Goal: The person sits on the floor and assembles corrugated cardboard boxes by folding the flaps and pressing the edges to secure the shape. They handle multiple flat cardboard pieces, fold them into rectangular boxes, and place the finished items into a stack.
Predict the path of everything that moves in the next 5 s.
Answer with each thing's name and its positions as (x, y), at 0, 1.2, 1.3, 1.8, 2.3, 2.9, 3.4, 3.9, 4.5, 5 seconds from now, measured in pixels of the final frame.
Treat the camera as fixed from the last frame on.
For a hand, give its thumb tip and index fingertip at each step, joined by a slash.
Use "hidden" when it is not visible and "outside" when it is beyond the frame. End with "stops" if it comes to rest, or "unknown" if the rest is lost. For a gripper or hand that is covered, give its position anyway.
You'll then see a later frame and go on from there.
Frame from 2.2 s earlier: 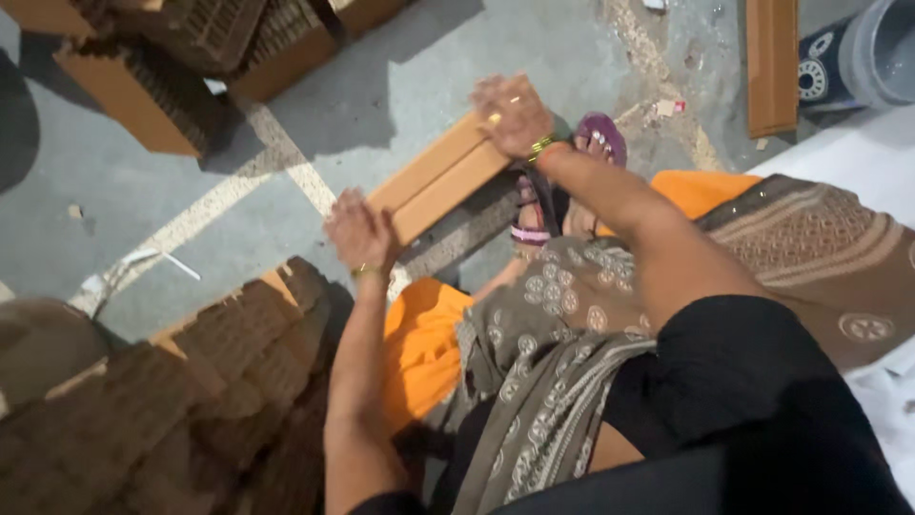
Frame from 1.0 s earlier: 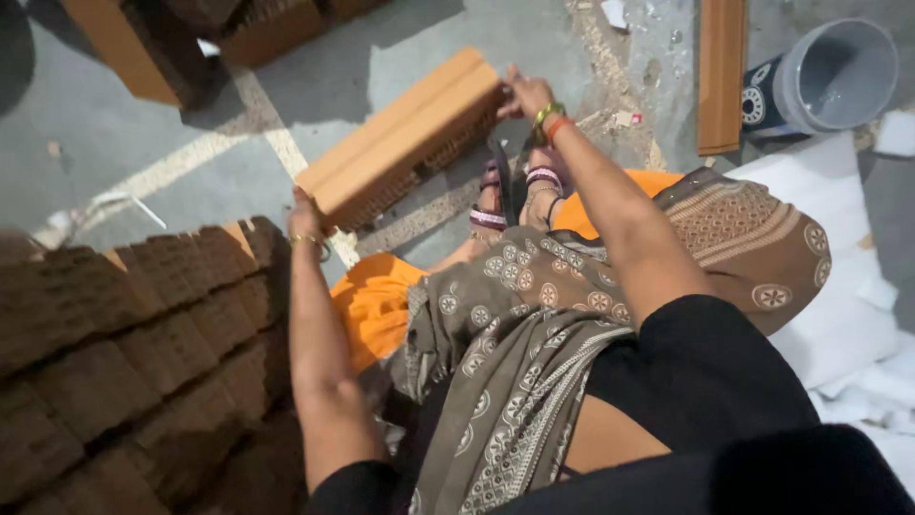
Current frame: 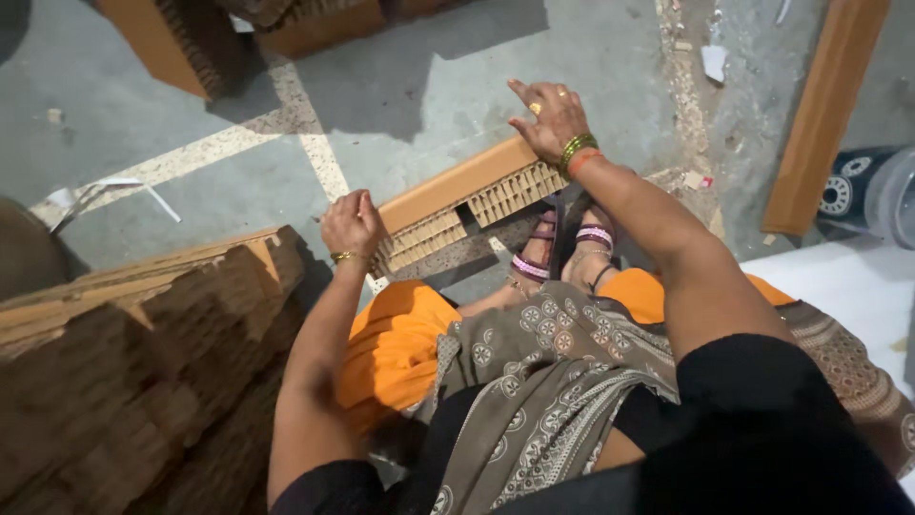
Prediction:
honeycomb cardboard block with brown edge guards: (460, 205) (470, 194) (470, 192) (459, 202) (463, 194) (465, 193) (456, 203) (453, 198) (434, 152) (451, 186)
left hand: (366, 196)/(365, 192) (422, 168)/(419, 172) (401, 175)/(391, 178) (342, 200)/(350, 197) (394, 181)/(390, 181) (433, 167)/(430, 165) (353, 200)/(358, 198) (346, 196)/(352, 195) (261, 202)/(303, 182) (306, 190)/(310, 187)
right hand: (513, 124)/(513, 84) (439, 164)/(438, 154) (468, 141)/(481, 144) (521, 117)/(513, 101) (498, 127)/(503, 126) (437, 163)/(450, 164) (519, 116)/(520, 111) (520, 109)/(519, 93) (584, 72)/(562, 91) (573, 103)/(578, 100)

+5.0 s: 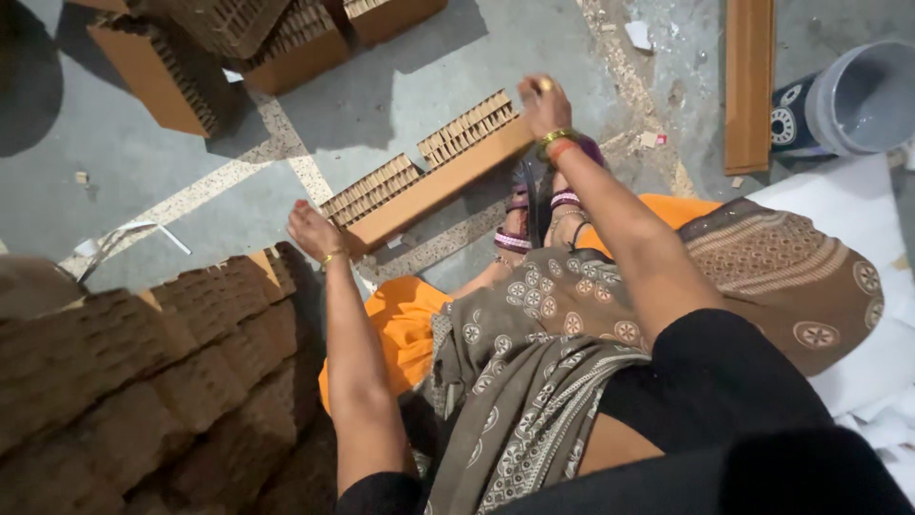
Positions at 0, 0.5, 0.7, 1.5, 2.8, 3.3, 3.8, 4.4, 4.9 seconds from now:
left hand: (297, 196)/(302, 197) (353, 198)/(349, 198) (352, 190)/(343, 189) (401, 175)/(386, 159) (385, 176)/(367, 159) (390, 173)/(379, 159) (352, 196)/(332, 179) (351, 195)/(341, 183) (414, 160)/(404, 148)
right hand: (517, 81)/(523, 80) (474, 124)/(473, 87) (472, 116)/(468, 80) (401, 175)/(388, 148) (415, 168)/(398, 143) (400, 181)/(386, 154) (450, 147)/(437, 120) (474, 115)/(473, 98) (411, 144)/(404, 120)

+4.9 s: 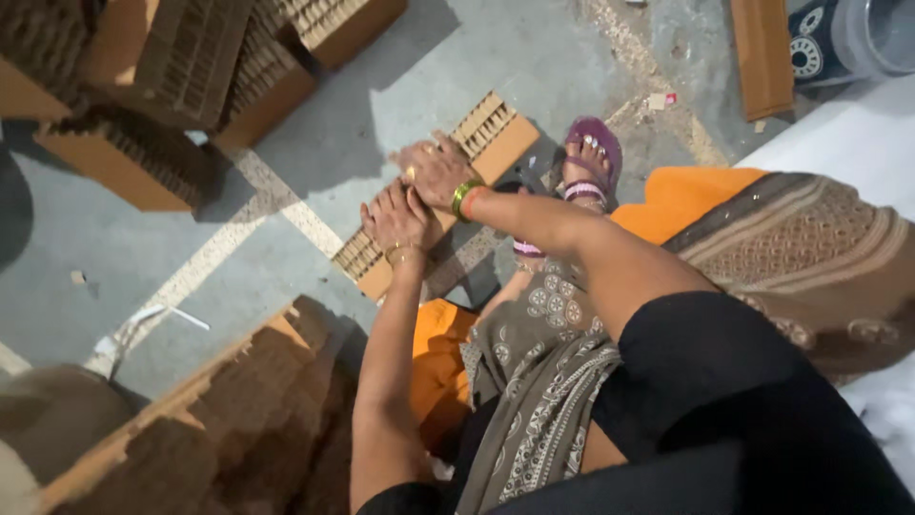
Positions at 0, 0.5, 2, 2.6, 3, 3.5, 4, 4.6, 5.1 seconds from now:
honeycomb cardboard block with brown edge guards: (435, 197) (433, 199) (418, 192) (427, 206) (423, 206) (429, 223) (425, 221) (434, 219) (433, 221)
left hand: (412, 192)/(398, 180) (410, 191)/(395, 179) (296, 260)/(329, 259) (340, 241)/(328, 234) (343, 240)/(341, 237) (339, 240)/(336, 242) (338, 237)/(342, 243) (408, 215)/(396, 205) (402, 223)/(383, 211)
right hand: (406, 179)/(393, 155) (403, 178)/(396, 152) (499, 85)/(513, 102) (460, 124)/(450, 95) (462, 126)/(454, 105) (440, 130)/(438, 112) (437, 125)/(435, 109) (404, 214)/(395, 194) (417, 203)/(407, 181)

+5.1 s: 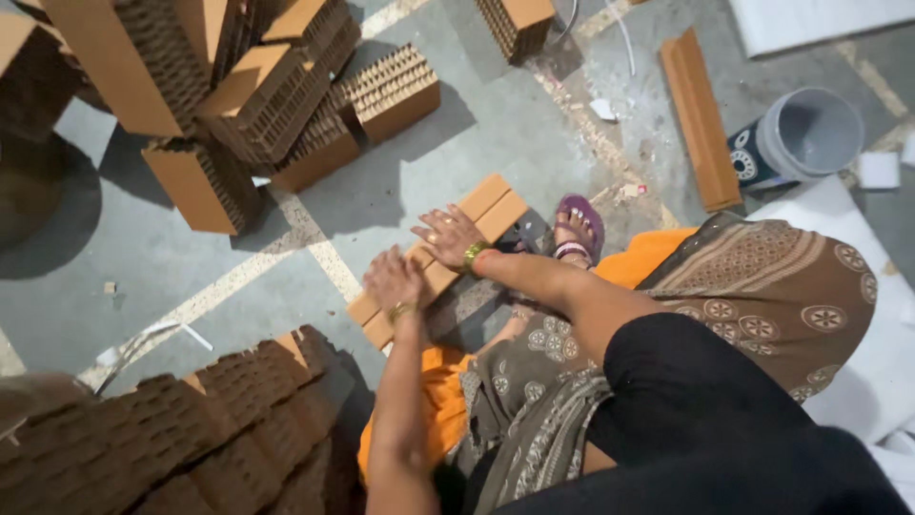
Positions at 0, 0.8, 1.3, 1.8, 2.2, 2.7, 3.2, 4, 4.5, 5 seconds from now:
left hand: (410, 261)/(394, 251) (383, 279)/(366, 270) (439, 299)/(408, 254) (438, 295)/(408, 248) (409, 315)/(379, 268) (411, 319)/(386, 272) (436, 288)/(398, 246) (411, 317)/(375, 261) (407, 311)/(381, 264) (434, 285)/(394, 245)
right hand: (426, 243)/(420, 224) (482, 187)/(475, 167) (419, 268)/(405, 241) (416, 263)/(405, 237) (473, 199)/(467, 177) (481, 196)/(474, 177) (411, 265)/(402, 240) (458, 211)/(452, 195) (483, 189)/(478, 172) (410, 258)/(401, 236)

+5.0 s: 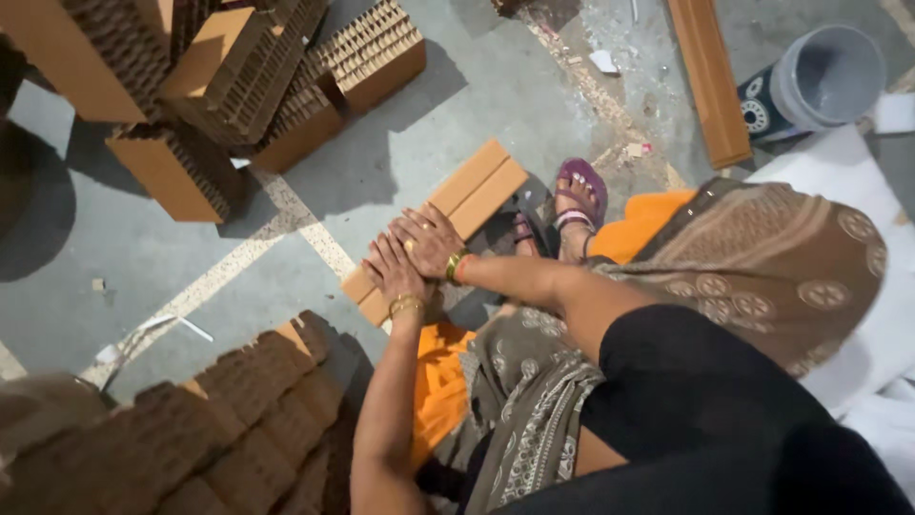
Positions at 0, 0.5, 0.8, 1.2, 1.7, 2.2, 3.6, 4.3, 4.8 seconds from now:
left hand: (435, 271)/(391, 231) (428, 263)/(391, 232) (428, 281)/(382, 234) (412, 305)/(385, 253) (421, 291)/(386, 239) (437, 270)/(391, 232) (437, 282)/(395, 235) (434, 274)/(391, 235) (418, 302)/(385, 252)
right hand: (408, 244)/(398, 221) (412, 253)/(399, 227) (417, 235)/(405, 211) (476, 172)/(471, 156) (447, 191)/(444, 174) (409, 247)/(395, 225) (416, 225)/(421, 207) (408, 253)/(399, 230) (489, 171)/(480, 154)

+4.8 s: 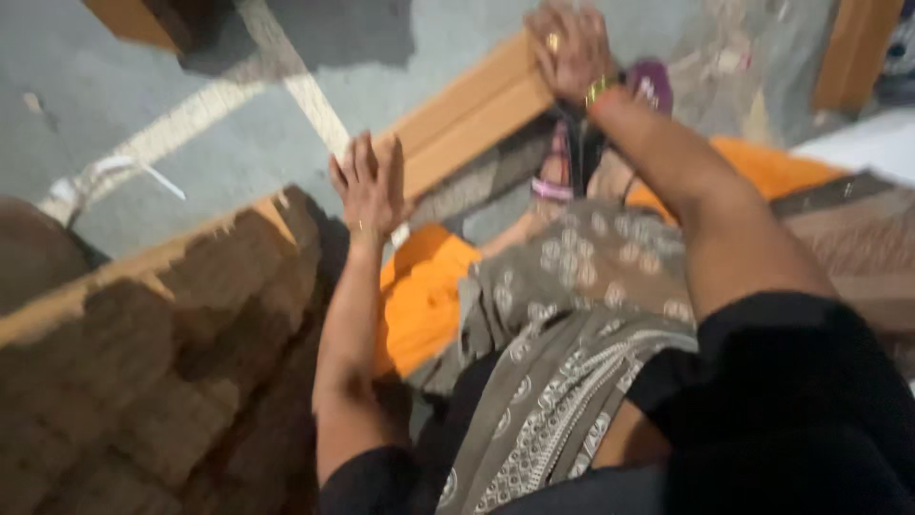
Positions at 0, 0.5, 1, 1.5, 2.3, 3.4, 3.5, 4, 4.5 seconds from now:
left hand: (419, 202)/(388, 140) (421, 202)/(400, 141) (448, 166)/(411, 117) (450, 156)/(414, 108) (418, 189)/(381, 133) (439, 174)/(388, 110) (427, 173)/(372, 116) (385, 172)/(362, 139) (410, 89)/(407, 89)
right hand: (535, 53)/(529, 26) (540, 51)/(533, 18) (427, 142)/(422, 108) (430, 138)/(420, 103) (540, 24)/outside (437, 107)/(423, 81) (478, 70)/(474, 47) (546, 20)/(544, 5) (420, 100)/(417, 89)

